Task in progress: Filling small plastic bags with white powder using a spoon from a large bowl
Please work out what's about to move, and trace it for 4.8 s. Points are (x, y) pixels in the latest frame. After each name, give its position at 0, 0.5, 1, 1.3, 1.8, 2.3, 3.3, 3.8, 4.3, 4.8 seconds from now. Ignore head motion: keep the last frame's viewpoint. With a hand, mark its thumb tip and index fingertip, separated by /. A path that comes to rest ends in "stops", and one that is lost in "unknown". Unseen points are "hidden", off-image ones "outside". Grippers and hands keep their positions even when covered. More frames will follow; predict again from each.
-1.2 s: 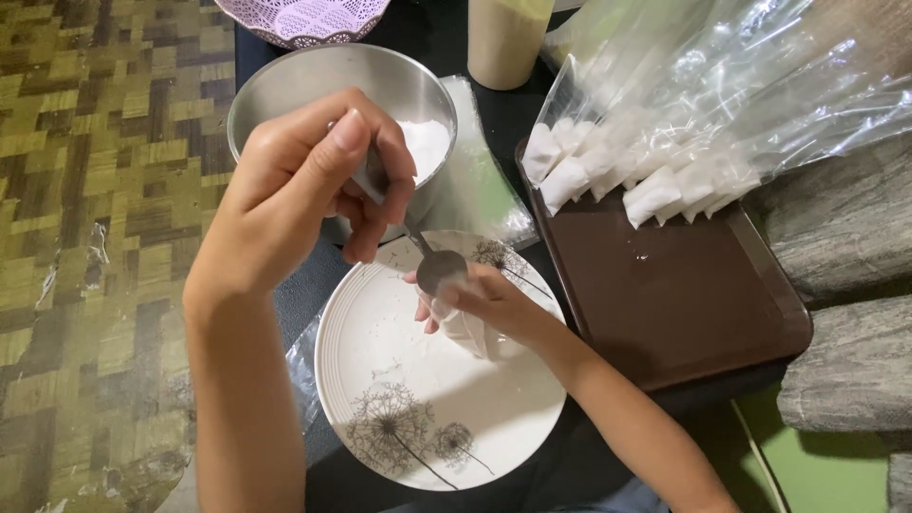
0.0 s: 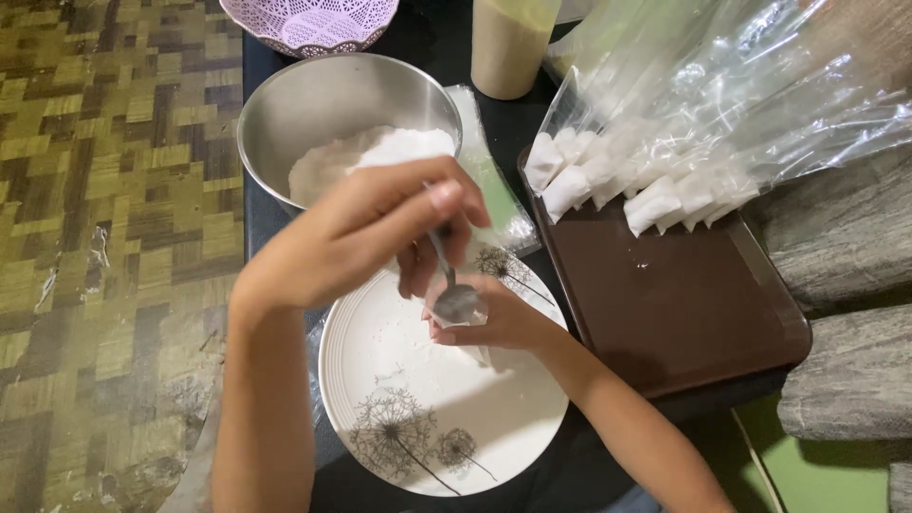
metal spoon: (442, 256) (428, 268) (298, 125) (296, 105) (332, 122) (341, 134) (312, 122) (330, 169) (353, 209) (380, 214)
left hand: (455, 197)/(475, 235) (424, 175)/(453, 199) (108, 42)/(192, 57) (208, 56)/(254, 65) (300, 100)/(332, 106) (311, 98)/(333, 115) (186, 65)/(236, 98) (193, 58)/(224, 109) (245, 79)/(276, 142) (316, 106)/(333, 167)
right hand: (433, 338)/(432, 322) (440, 348)/(426, 321) (438, 342)/(423, 316) (437, 344)/(425, 323) (436, 344)/(421, 327) (434, 346)/(417, 325) (436, 344)/(420, 325) (435, 344)/(418, 321) (443, 337)/(421, 264) (450, 315)/(421, 313)

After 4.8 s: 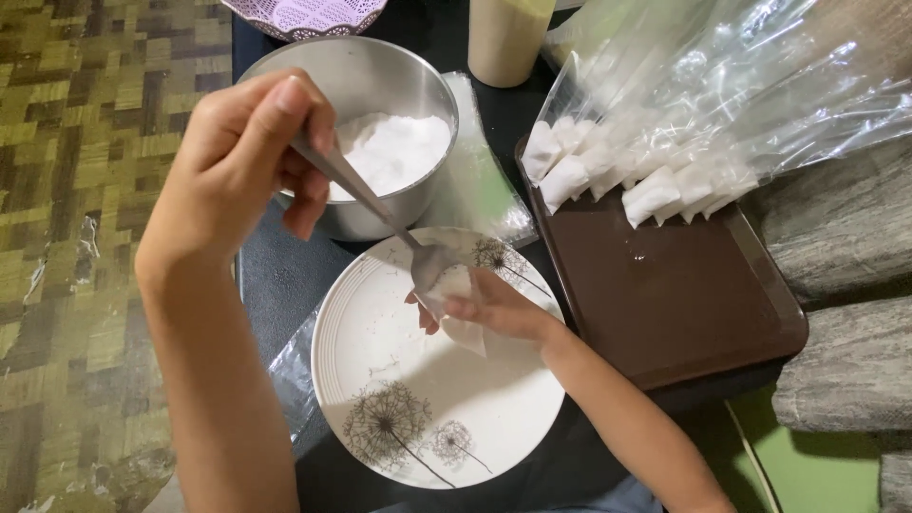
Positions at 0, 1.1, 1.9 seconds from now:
metal spoon: (370, 202) (368, 190) (318, 91)
left hand: (301, 84)/(321, 152) (247, 50)/(311, 109) (255, 61)/(289, 73)

